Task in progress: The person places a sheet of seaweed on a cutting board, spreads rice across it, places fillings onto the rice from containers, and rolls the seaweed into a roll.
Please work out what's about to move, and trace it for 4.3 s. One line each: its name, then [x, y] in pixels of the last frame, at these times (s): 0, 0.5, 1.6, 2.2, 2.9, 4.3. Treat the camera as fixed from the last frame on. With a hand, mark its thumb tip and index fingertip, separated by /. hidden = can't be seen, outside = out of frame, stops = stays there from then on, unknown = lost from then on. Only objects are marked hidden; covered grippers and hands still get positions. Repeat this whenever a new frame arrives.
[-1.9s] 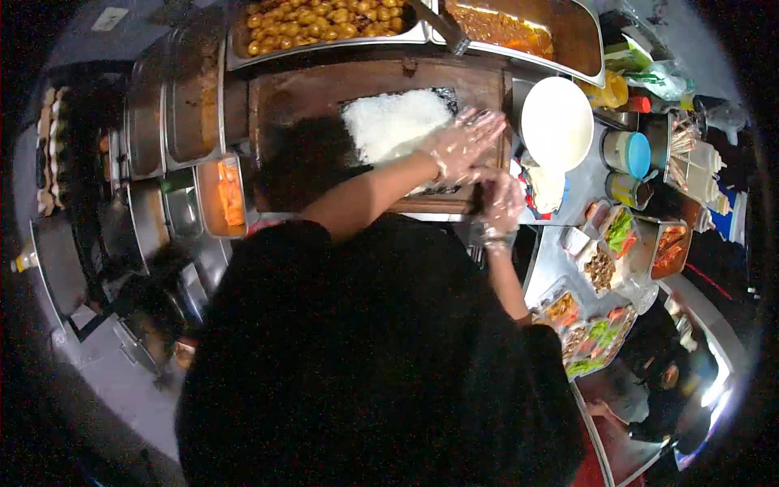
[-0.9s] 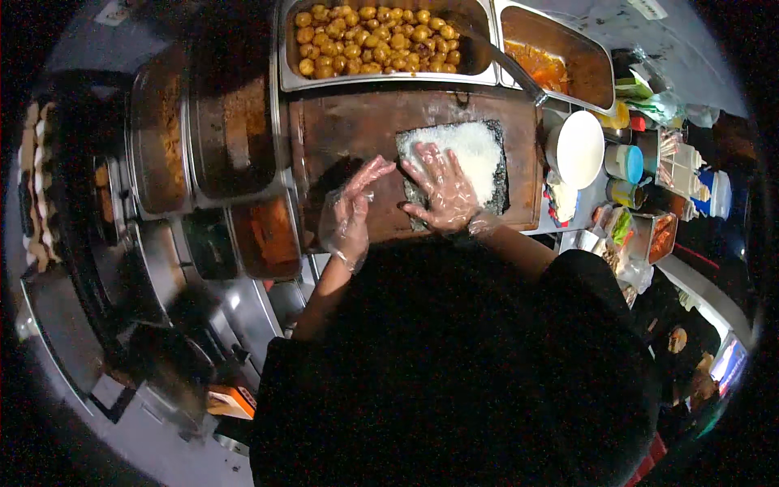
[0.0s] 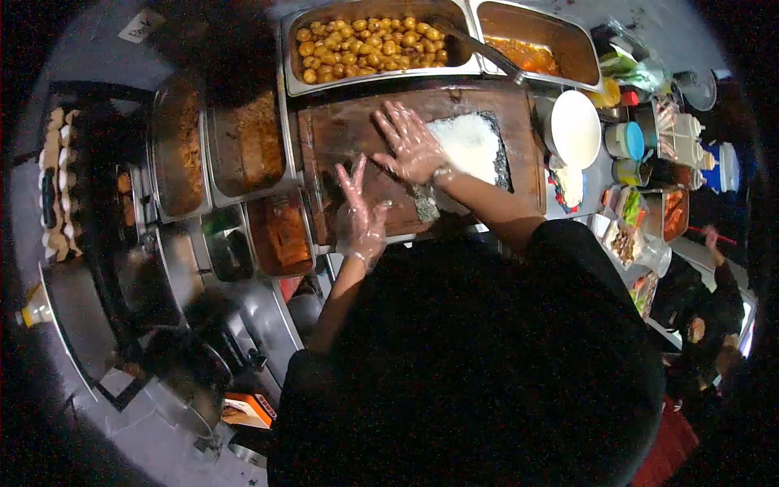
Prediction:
left hand: [384, 203]/[334, 163] [462, 195]/[447, 137] [511, 198]/[529, 154] [473, 183]/[496, 136] [487, 168]/[513, 134] unknown
right hand: [375, 158]/[379, 112] [519, 178]/[521, 168] [518, 181]/[522, 171] [493, 176]/[501, 165] [501, 168]/[511, 160] [390, 153]/[384, 113]

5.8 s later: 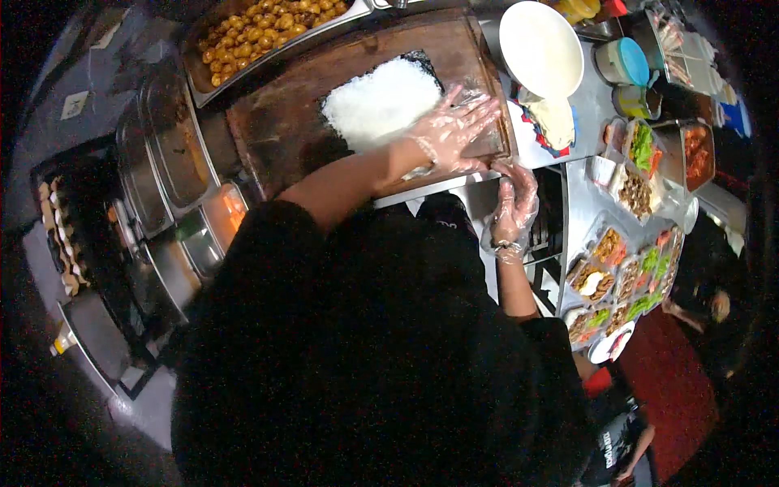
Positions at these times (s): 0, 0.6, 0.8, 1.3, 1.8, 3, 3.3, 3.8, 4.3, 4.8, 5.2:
left hand: [485, 170]/[499, 108] [391, 195]/[441, 141] [394, 194]/[448, 143] [394, 192]/[448, 145] [394, 196]/[447, 142] [372, 167]/[336, 91] [390, 178]/[369, 110] [413, 192]/[438, 123] [430, 203]/[467, 136] [455, 136]/[461, 78] [381, 142]/[373, 76]
right hand: [501, 182]/[512, 164] [391, 181]/[443, 155] [395, 182]/[442, 154] [397, 189]/[399, 172] [394, 188]/[397, 178] [393, 122]/[400, 78] [381, 103]/[384, 60] [496, 141]/[506, 126] [427, 199]/[449, 178] [421, 180]/[428, 166] [416, 170]/[419, 163]

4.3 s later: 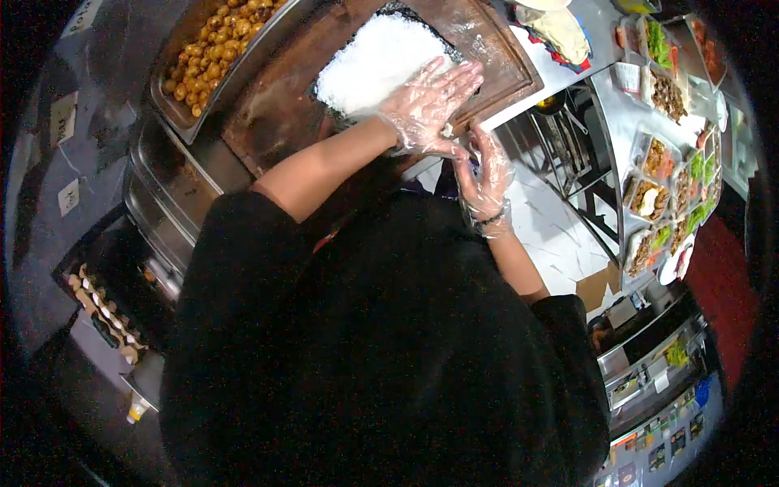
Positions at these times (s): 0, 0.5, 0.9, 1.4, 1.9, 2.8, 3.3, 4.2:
left hand: [462, 159]/[478, 76] [466, 79]/[450, 16] [389, 110]/[355, 44] [443, 161]/[439, 73] [492, 134]/[486, 53] [295, 138]/[292, 105] [348, 152]/[309, 120] [503, 130]/[519, 69]
right hand: [458, 155]/[474, 127] [446, 137]/[448, 120] [437, 128]/[438, 120] [441, 125]/[445, 118] [501, 120]/[515, 113] [370, 136]/[352, 80] [302, 103]/[275, 76] [513, 163]/[517, 152]

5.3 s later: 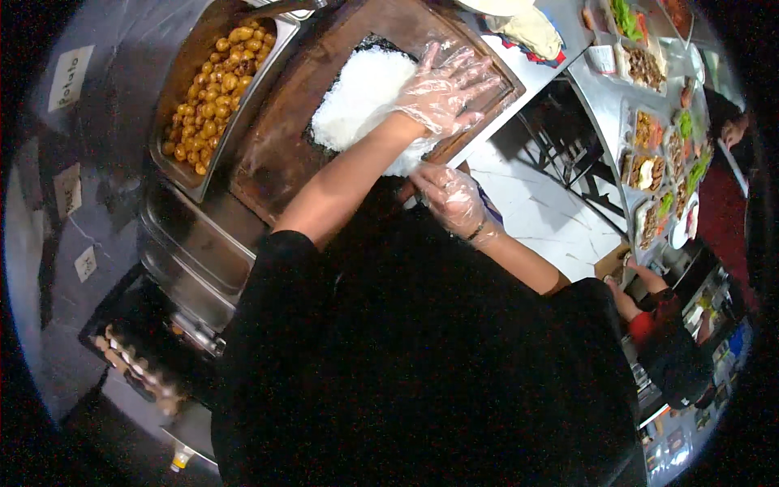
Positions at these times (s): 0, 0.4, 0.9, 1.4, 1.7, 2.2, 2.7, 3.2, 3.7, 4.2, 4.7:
left hand: [478, 114]/[494, 80] [375, 41]/[381, 16] [404, 134]/[387, 92] [437, 141]/[372, 120] [445, 135]/[383, 118] [441, 109]/[378, 94] [447, 86]/[380, 49] [351, 50]/[356, 36] [402, 131]/[364, 79] [415, 149]/[400, 90] [421, 150]/[368, 88]
right hand: [430, 191]/[414, 176] [419, 176]/[420, 174] [429, 146]/[429, 142] [354, 104]/[329, 64] [336, 132]/[298, 106] [323, 83]/[306, 77] [445, 39]/[432, 26] [440, 83]/[439, 54] [381, 127]/[380, 67] [406, 153]/[387, 111] [387, 127]/[382, 70]

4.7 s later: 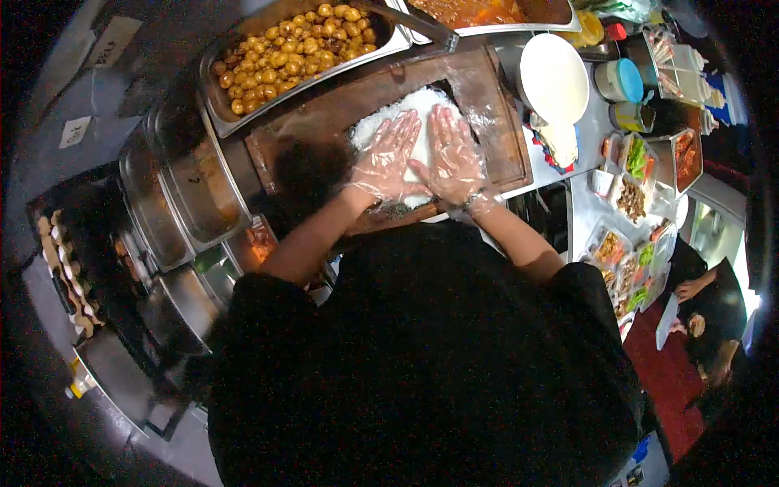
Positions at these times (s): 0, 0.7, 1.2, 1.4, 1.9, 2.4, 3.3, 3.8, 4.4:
left hand: [430, 191]/[415, 120] [425, 223]/[417, 157] [422, 207]/[420, 136] [419, 215]/[423, 143] [409, 202]/[405, 141] [403, 233]/[417, 166] [371, 187]/[382, 129] unknown
right hand: [414, 159]/[435, 113] [421, 205]/[424, 165] [413, 179]/[430, 138] [413, 189]/[428, 148] [439, 178]/[446, 150] [416, 203]/[424, 167] [370, 178]/[385, 139] [415, 183]/[424, 145] [443, 170]/[443, 143]

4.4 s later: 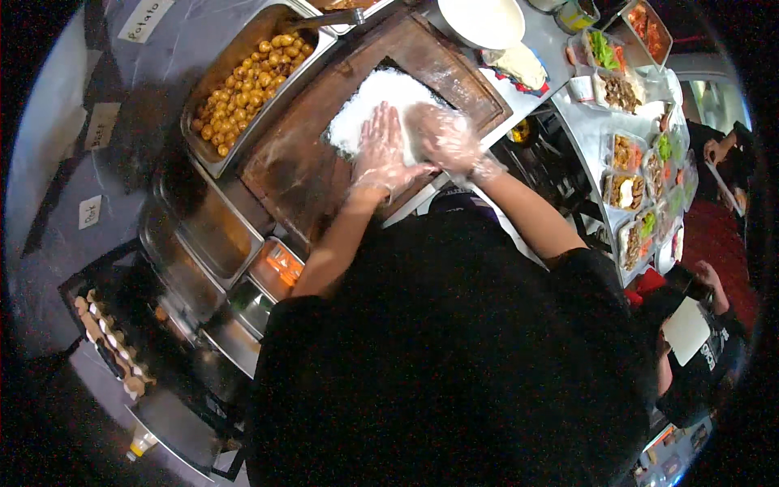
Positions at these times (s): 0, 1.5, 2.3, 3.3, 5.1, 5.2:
orange fish cake piece: hidden hidden hidden outside [372, 175] [376, 181]
orange fish cake piece: hidden hidden hidden hidden [382, 129] [388, 62]
left hand: [432, 168]/[392, 106] [438, 110]/[384, 83] [447, 88]/[395, 68] [396, 187]/[374, 197] [370, 185]/[362, 175] [381, 187]/[374, 176]
right hand: [424, 137]/[414, 114] [484, 55]/[469, 43] outside outside [381, 143]/[376, 130] [399, 69]/[390, 58]

